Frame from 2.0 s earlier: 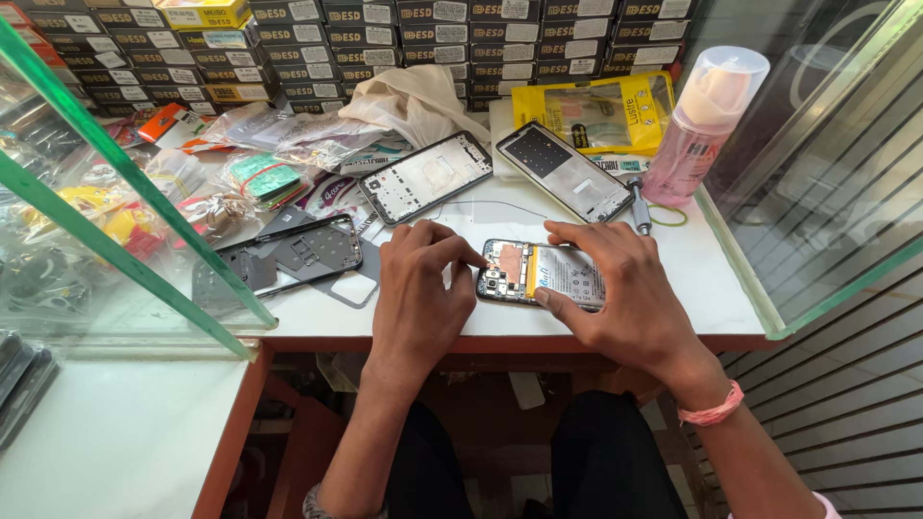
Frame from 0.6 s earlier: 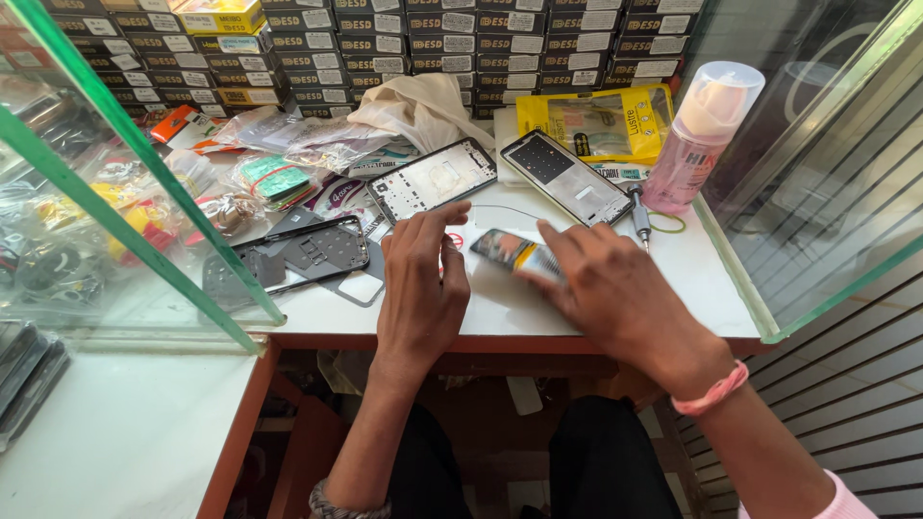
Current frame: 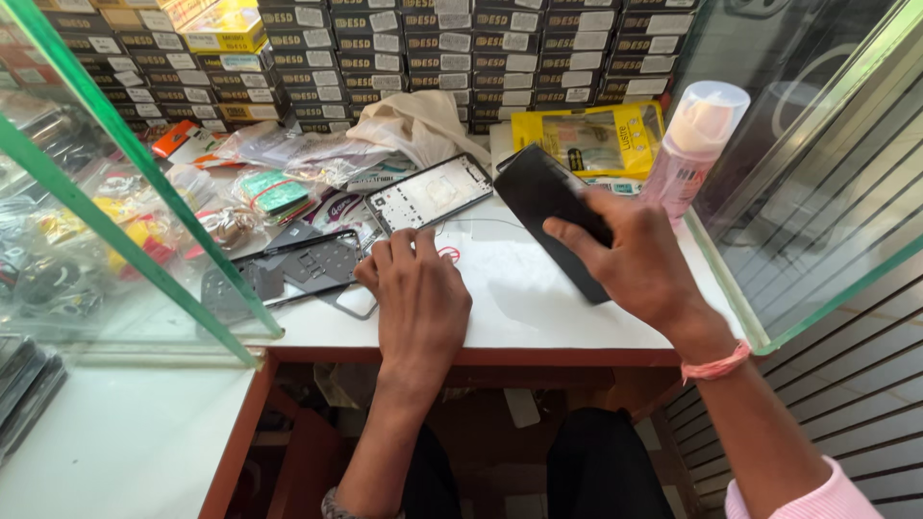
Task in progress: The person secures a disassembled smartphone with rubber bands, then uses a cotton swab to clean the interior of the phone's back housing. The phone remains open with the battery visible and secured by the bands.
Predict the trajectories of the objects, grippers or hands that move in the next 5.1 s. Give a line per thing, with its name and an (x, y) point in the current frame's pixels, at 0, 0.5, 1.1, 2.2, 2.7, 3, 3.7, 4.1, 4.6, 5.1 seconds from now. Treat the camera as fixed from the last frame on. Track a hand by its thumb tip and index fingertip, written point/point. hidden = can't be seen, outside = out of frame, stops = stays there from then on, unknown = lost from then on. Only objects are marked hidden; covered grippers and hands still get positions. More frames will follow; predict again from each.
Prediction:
opened smartphone with exposed battery: (555, 223) (543, 263) (560, 261) (568, 259) (564, 269) (560, 272) (549, 312) (563, 317) (563, 314) (575, 300)
red rubber band: hidden hidden (471, 231) (507, 247) (504, 234) (468, 213) (515, 234) (520, 254) (547, 267) (523, 240)
left hand: (440, 262)/(427, 235) (450, 258)/(438, 248) (470, 250)/(464, 237) (537, 246)/(532, 241) (481, 208)/(494, 233) (463, 214)/(478, 174) (524, 239)/(532, 211) (535, 246)/(545, 228) (557, 282)/(558, 234) (521, 245)/(497, 248)
right hand: (554, 231)/(570, 218) (542, 249)/(527, 253) (557, 243)/(543, 239) (567, 240)/(549, 234) (563, 249)/(543, 250) (558, 253)/(541, 253) (534, 303)/(509, 287) (551, 289)/(529, 280) (552, 290)/(519, 251) (566, 255)/(531, 244)

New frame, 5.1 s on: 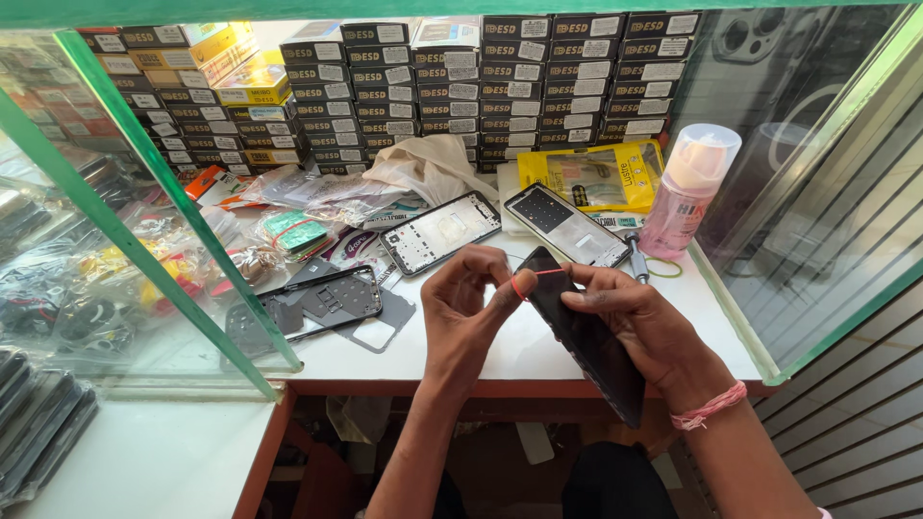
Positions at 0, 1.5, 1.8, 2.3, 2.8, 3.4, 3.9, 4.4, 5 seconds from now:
opened smartphone with exposed battery: (583, 334) (593, 314) (581, 331) (607, 308) (617, 311) (621, 305) (617, 312) (610, 316) (607, 316)
red rubber band: (531, 278) (522, 290) (519, 294) (585, 290) (606, 299) (598, 282) (590, 291) (580, 296) (589, 291)
left hand: (529, 283)/(507, 285) (487, 297)/(498, 301) (478, 320)/(480, 332) (571, 339)/(575, 320) (599, 349)/(599, 337) (548, 323)/(559, 304) (539, 298)/(537, 266) (540, 295)/(532, 272) (574, 295)/(540, 246)
right hand: (573, 292)/(540, 280) (591, 286)/(532, 280) (565, 317)/(524, 282) (620, 278)/(530, 281) (631, 281)/(548, 272) (638, 252)/(536, 268) (638, 260)/(556, 293) (622, 264)/(546, 304) (617, 268)/(571, 313)

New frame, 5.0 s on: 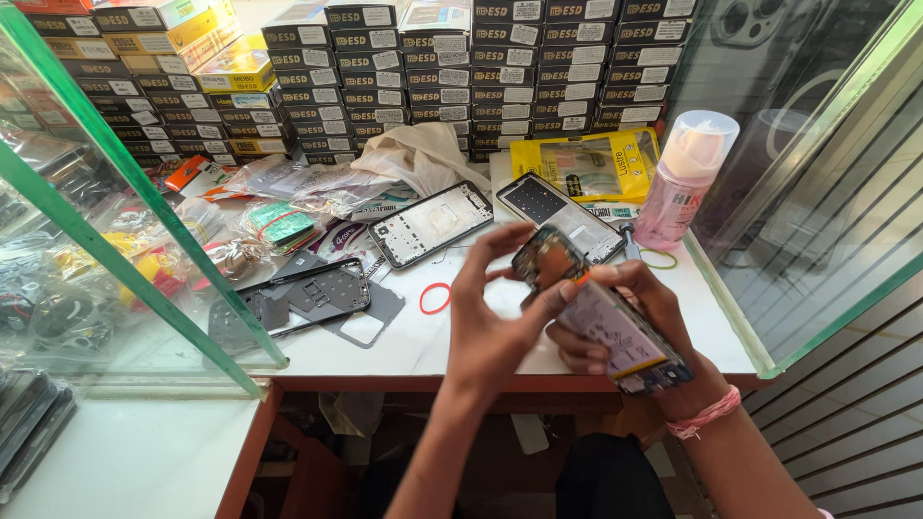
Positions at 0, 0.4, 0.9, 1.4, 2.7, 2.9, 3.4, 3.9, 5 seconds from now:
opened smartphone with exposed battery: (600, 308) (567, 302) (531, 274) (514, 272) (554, 273) (553, 270) (572, 264) (536, 291) (540, 292)
red rubber band: (581, 283) (554, 272) (519, 250) (519, 259) (546, 289) (508, 291) (530, 303) (533, 297) (540, 292)
left hand: (566, 287)/(531, 237) (566, 317)/(535, 270) (518, 288)/(491, 259) (501, 277)/(486, 273) (451, 341)/(458, 370) (429, 348)/(422, 277) (462, 327)/(477, 251) (471, 266)/(484, 278) (453, 246)/(525, 274)
right hand: (610, 259)/(563, 305) (563, 280)/(551, 235) (518, 340)/(540, 241) (502, 322)/(533, 232) (541, 303)/(546, 247) (540, 305)/(550, 247) (550, 298)/(567, 236) (522, 354)/(530, 250) (542, 360)/(530, 235)

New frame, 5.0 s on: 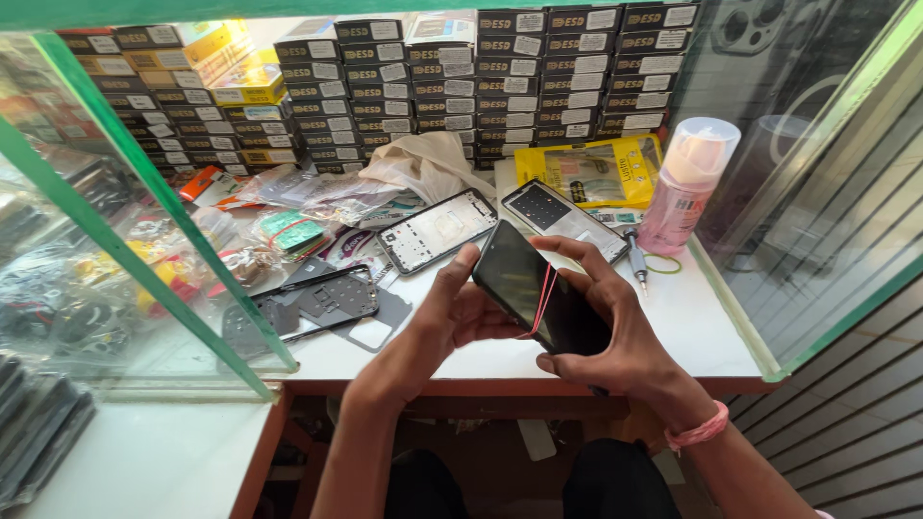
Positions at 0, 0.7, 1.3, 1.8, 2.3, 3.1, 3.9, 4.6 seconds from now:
opened smartphone with exposed battery: (544, 300) (593, 271) (562, 289) (567, 283) (568, 291) (511, 300) (525, 313) (513, 303)
red rubber band: (544, 300) (586, 280) (564, 289) (566, 277) (563, 278) (512, 285) (529, 301) (515, 289)
left hand: (459, 255)/(528, 283) (480, 336)/(487, 359) (535, 319)/(541, 300) (549, 318)/(488, 244) (545, 288)/(488, 216) (478, 261)/(500, 267) (499, 273)/(519, 276) (485, 266)/(503, 267)
right hand: (545, 366)/(533, 244) (586, 300)/(582, 245) (559, 330)/(547, 268) (565, 296)/(537, 266) (594, 265)/(549, 276) (556, 293)/(548, 279) (560, 291)/(567, 277) (551, 289)/(553, 280)

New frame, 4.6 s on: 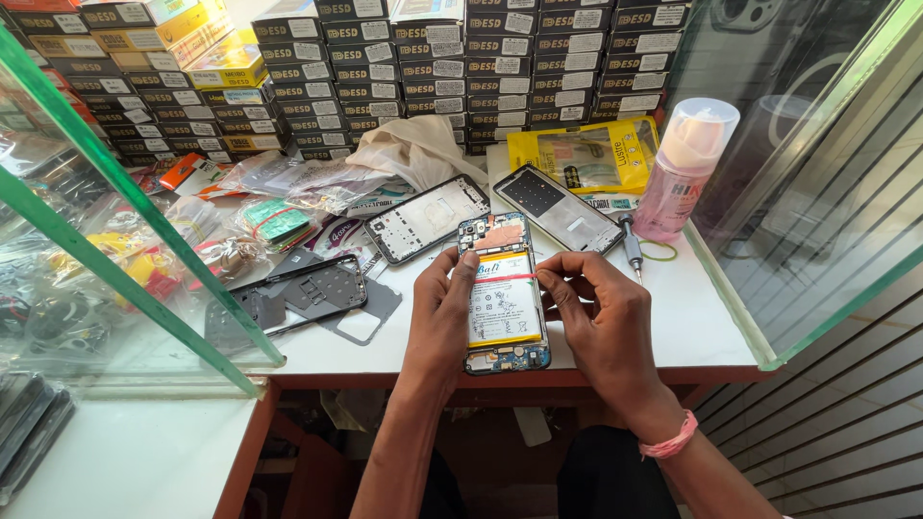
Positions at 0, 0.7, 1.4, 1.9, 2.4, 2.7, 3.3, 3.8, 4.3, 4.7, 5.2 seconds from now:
opened smartphone with exposed battery: (502, 293) (532, 277) (548, 283) (535, 281) (544, 270) (528, 274) (526, 277) (528, 277) (523, 283) (515, 258) (524, 293)
red rubber band: (503, 278) (527, 266) (542, 275) (530, 272) (535, 266) (523, 268) (519, 270) (518, 268) (512, 277) (501, 258) (516, 287)
left hand: (472, 255)/(491, 254) (502, 283)/(449, 212) (529, 296)/(479, 222) (488, 278)/(471, 223) (522, 291)/(450, 217) (516, 284)/(447, 227) (509, 282)/(453, 231) (514, 282)/(450, 231) (468, 262)/(443, 242) (453, 265)/(432, 240) (461, 263)/(447, 228)
right hand: (541, 277)/(543, 268) (565, 264)/(539, 254) (578, 269)/(551, 258) (556, 291)/(547, 256) (553, 294)/(552, 262) (540, 296)/(532, 262) (545, 302)/(533, 268) (546, 300)/(535, 268) (539, 309)/(537, 287) (581, 301)/(586, 224) (547, 315)/(545, 288)

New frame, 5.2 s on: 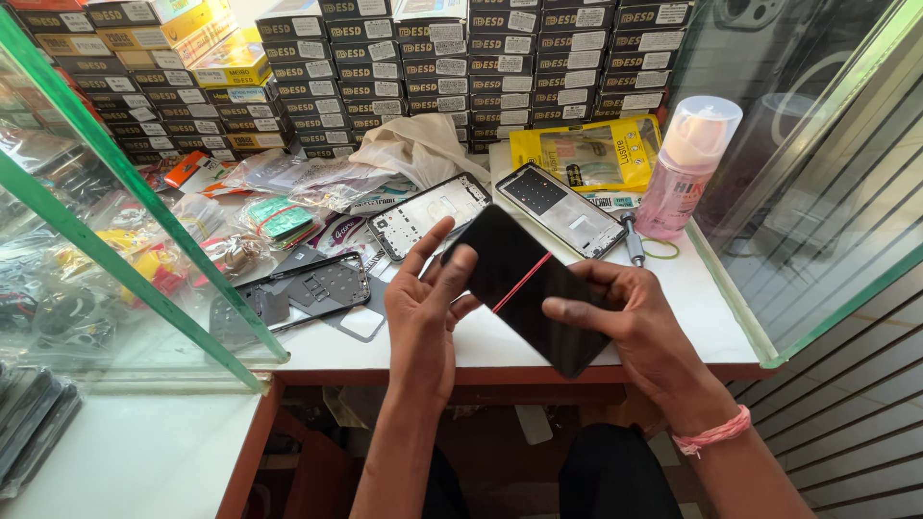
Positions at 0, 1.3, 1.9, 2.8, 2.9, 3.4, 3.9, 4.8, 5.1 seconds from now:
opened smartphone with exposed battery: (529, 288) (600, 242) (566, 310) (581, 309) (586, 312) (584, 316) (557, 342) (601, 294) (609, 279)
red rubber band: (521, 283) (604, 227) (573, 310) (583, 321) (587, 321) (589, 322) (559, 357) (607, 300) (609, 285)
red rubber band: hidden hidden hidden hidden (530, 278) (511, 260) (480, 270) (546, 265) (546, 268)
left hand: (466, 258)/(452, 223) (468, 253)/(469, 254) (499, 231)/(500, 277) (539, 277)/(535, 217) (547, 275)/(532, 248) (449, 259)/(481, 233) (492, 243)/(484, 212) (485, 259)/(510, 311) (463, 269)/(454, 293)
right hand: (552, 311)/(550, 284) (624, 243)/(612, 239) (625, 266)/(578, 263) (575, 275)/(561, 264) (577, 272)/(563, 267) (569, 265)/(553, 269) (506, 329)/(510, 331) (577, 230)/(583, 265) (602, 217)/(593, 222)

